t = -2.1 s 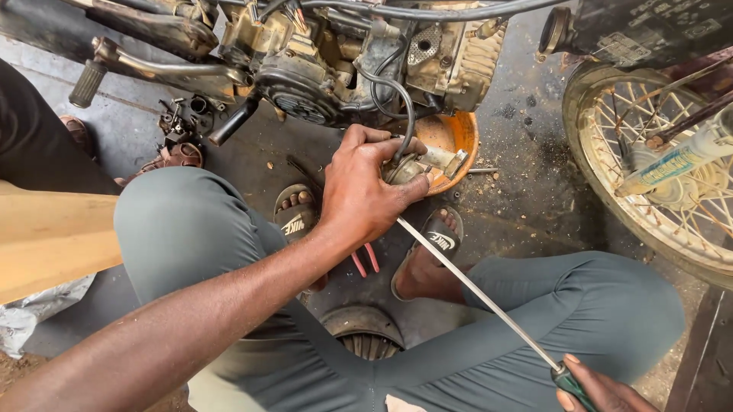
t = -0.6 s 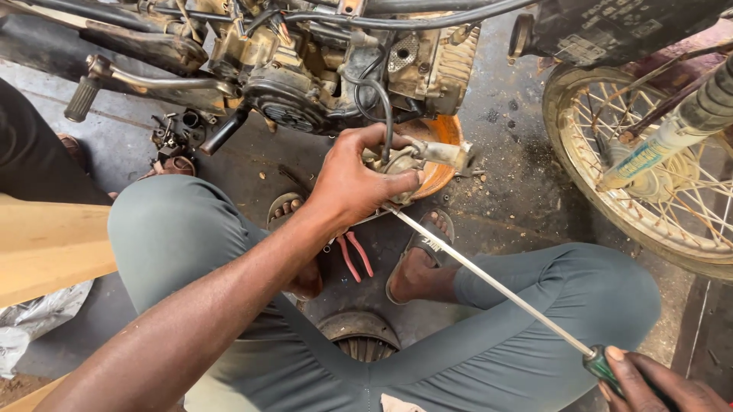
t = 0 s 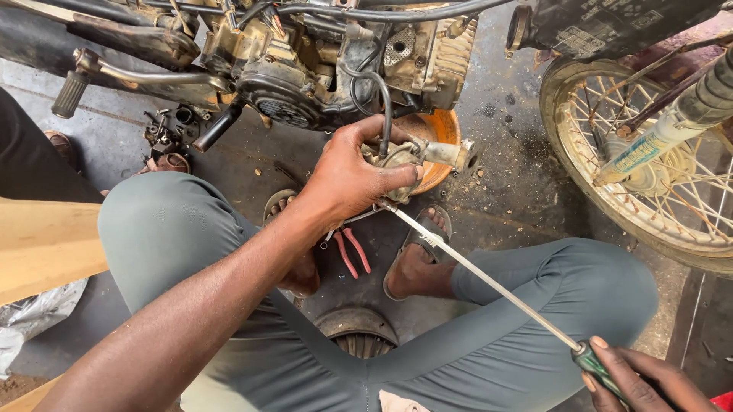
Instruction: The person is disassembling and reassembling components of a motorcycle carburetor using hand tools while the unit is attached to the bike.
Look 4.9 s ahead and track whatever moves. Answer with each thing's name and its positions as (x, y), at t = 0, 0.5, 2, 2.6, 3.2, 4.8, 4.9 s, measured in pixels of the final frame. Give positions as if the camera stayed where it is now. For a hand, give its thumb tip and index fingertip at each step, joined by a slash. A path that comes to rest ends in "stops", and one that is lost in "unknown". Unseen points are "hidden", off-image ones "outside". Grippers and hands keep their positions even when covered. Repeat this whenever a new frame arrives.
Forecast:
metal carburetor with intake pipe and hose: (400, 160) (399, 159) (368, 211) (370, 212) (372, 216) (342, 213) (342, 215)
long green-handled screwdriver: (529, 310) (532, 311) (537, 353) (533, 351) (539, 349) (588, 312) (556, 312)
left hand: (416, 173)/(406, 147) (414, 174)/(407, 135) (387, 219)/(373, 196) (388, 220)/(376, 199) (396, 224)/(377, 195) (363, 226)/(347, 190) (364, 229)/(348, 192)
right hand: (595, 377)/(598, 343) (610, 360)/(607, 370) (618, 411)/(617, 374) (609, 404)/(607, 360) (615, 407)/(614, 364) (693, 387)/(690, 344) (634, 385)/(634, 341)

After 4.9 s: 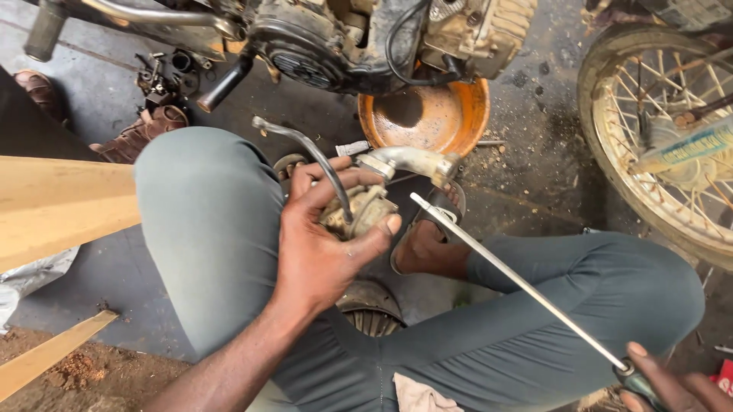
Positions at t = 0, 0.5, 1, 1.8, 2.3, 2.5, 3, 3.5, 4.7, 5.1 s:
long green-handled screwdriver: (555, 310) (543, 312) (541, 309) (540, 306) (545, 305) (543, 303) (541, 305) (539, 300) (527, 308) (527, 308)
left hand: (389, 225)/(374, 180) (393, 229)/(379, 185) (393, 231)/(378, 186) (391, 231)/(376, 188) (405, 244)/(387, 195) (405, 246)/(386, 196) stops
right hand: (624, 390)/(631, 348) (615, 380)/(622, 348) (610, 378)/(615, 340) (603, 369)/(619, 335) (609, 363)/(628, 337) (609, 362)/(628, 335) (606, 362)/(623, 331) (604, 358)/(619, 327) (594, 368)/(603, 334) (594, 367)/(604, 332)

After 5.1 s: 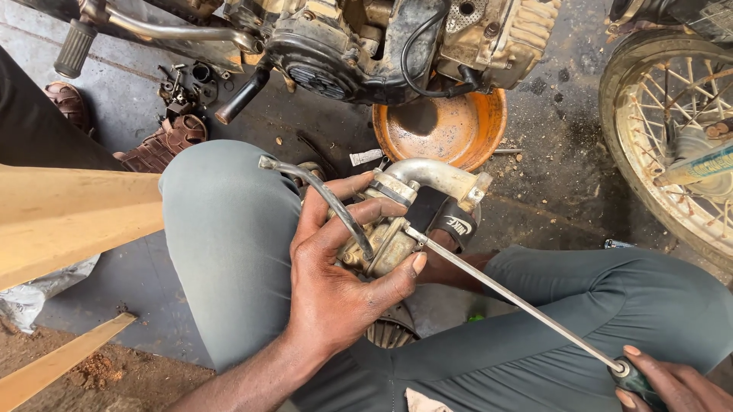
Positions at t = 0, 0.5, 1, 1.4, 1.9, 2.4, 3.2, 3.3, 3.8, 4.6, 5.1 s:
metal carburetor with intake pipe and hose: (381, 233) (380, 234) (379, 233) (375, 227) (371, 236) (374, 237) (376, 236) (368, 232) (384, 203) (432, 220) (435, 163)
long green-handled screwdriver: (546, 320) (548, 316) (547, 320) (544, 319) (551, 327) (557, 333) (639, 327) (650, 326) hidden hidden hidden
left hand: (414, 264)/(398, 213) (412, 262)/(397, 213) (413, 262)/(396, 212) (408, 254)/(391, 205) (401, 261)/(388, 218) (405, 264)/(398, 217) (398, 263)/(390, 205) (392, 260)/(383, 199) (393, 226)/(381, 175) (450, 257)/(441, 178) (468, 186)/(433, 115)

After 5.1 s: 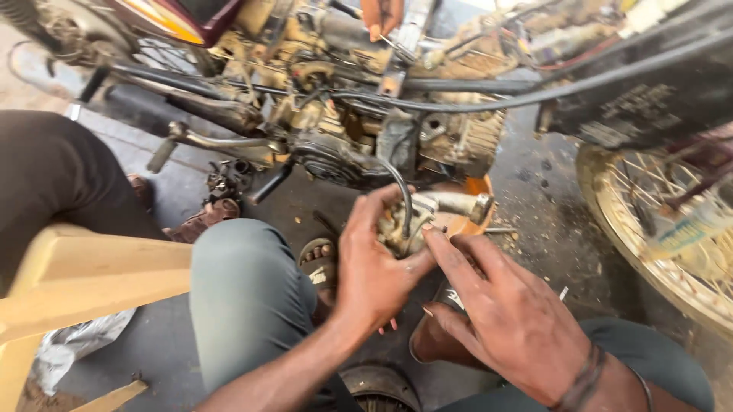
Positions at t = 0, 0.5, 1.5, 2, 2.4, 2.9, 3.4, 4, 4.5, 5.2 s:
metal carburetor with intake pipe and hose: (409, 225) (423, 228) (559, 263) (631, 281) (566, 227) (516, 202) (540, 203) (521, 187) (506, 154) (502, 147)
long black control cable: (504, 104) (504, 104) (504, 104) (504, 104) (523, 105) (521, 102) (542, 97) (534, 95) (516, 98) (531, 90)
left hand: (436, 242)/(407, 193) (422, 260)/(405, 192) (435, 185)/(423, 127) (440, 139)/(429, 98) (445, 114)/(447, 78) (456, 121)/(475, 88) (520, 80)/(508, 93) (509, 65)/(476, 62) (467, 117)/(470, 63) (449, 130)/(475, 56)
right hand: (435, 312)/(432, 226) (442, 267)/(434, 195) (542, 267)/(615, 216) (604, 291)/(619, 243) (526, 245)/(550, 226) (489, 209)/(502, 197) (510, 212)/(519, 204) (493, 199)/(512, 182) (480, 167)/(489, 156) (477, 163)/(487, 151)

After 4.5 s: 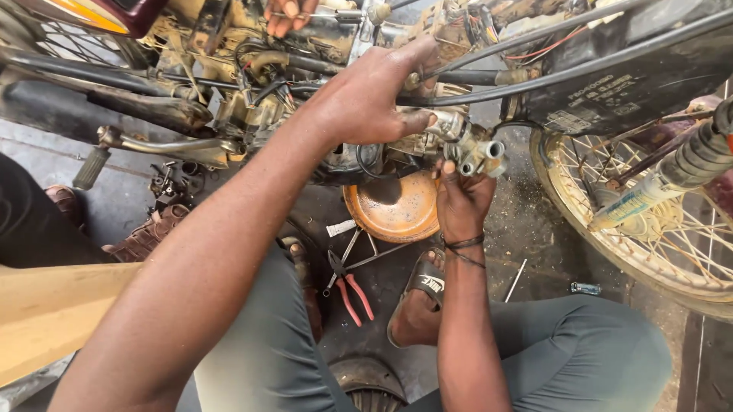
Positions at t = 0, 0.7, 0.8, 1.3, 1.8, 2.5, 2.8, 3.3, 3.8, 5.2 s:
metal carburetor with intake pipe and hose: (472, 150) (468, 143) (472, 146) (476, 132) (487, 114) (477, 105) (478, 103) (478, 103) (479, 103) (482, 94)
long black control cable: (481, 96) (495, 86) (492, 85) (496, 89) (496, 91) (484, 90) (489, 89) stops
left hand: (432, 118)/(431, 59) (413, 130)/(435, 51) (414, 131)/(436, 45) (412, 138)/(437, 54) (418, 117)/(439, 44) (407, 104)/(432, 55) (395, 97)/(438, 52) (401, 86)/(439, 54) (405, 89)/(443, 56) (415, 104)/(440, 48)
right hand: (447, 165)/(455, 152) (444, 162)/(453, 148) (449, 166)/(461, 153) (456, 153)/(482, 130) (458, 129)/(482, 112) (455, 123)/(476, 109) (455, 121)/(476, 107) (456, 120)/(481, 101) (458, 119)/(482, 102) (460, 113)/(476, 97)

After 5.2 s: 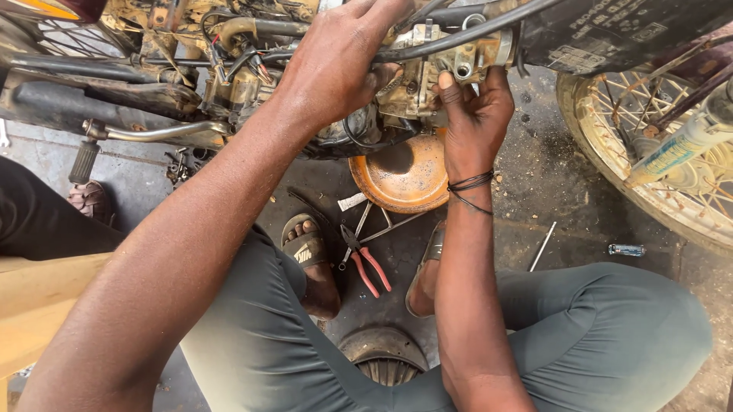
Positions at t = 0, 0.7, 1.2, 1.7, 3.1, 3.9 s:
left hand: (391, 68)/outside (396, 69)/(416, 4) (396, 67)/(411, 2) (390, 66)/(393, 16) (378, 67)/(400, 21) (379, 72)/(386, 34)

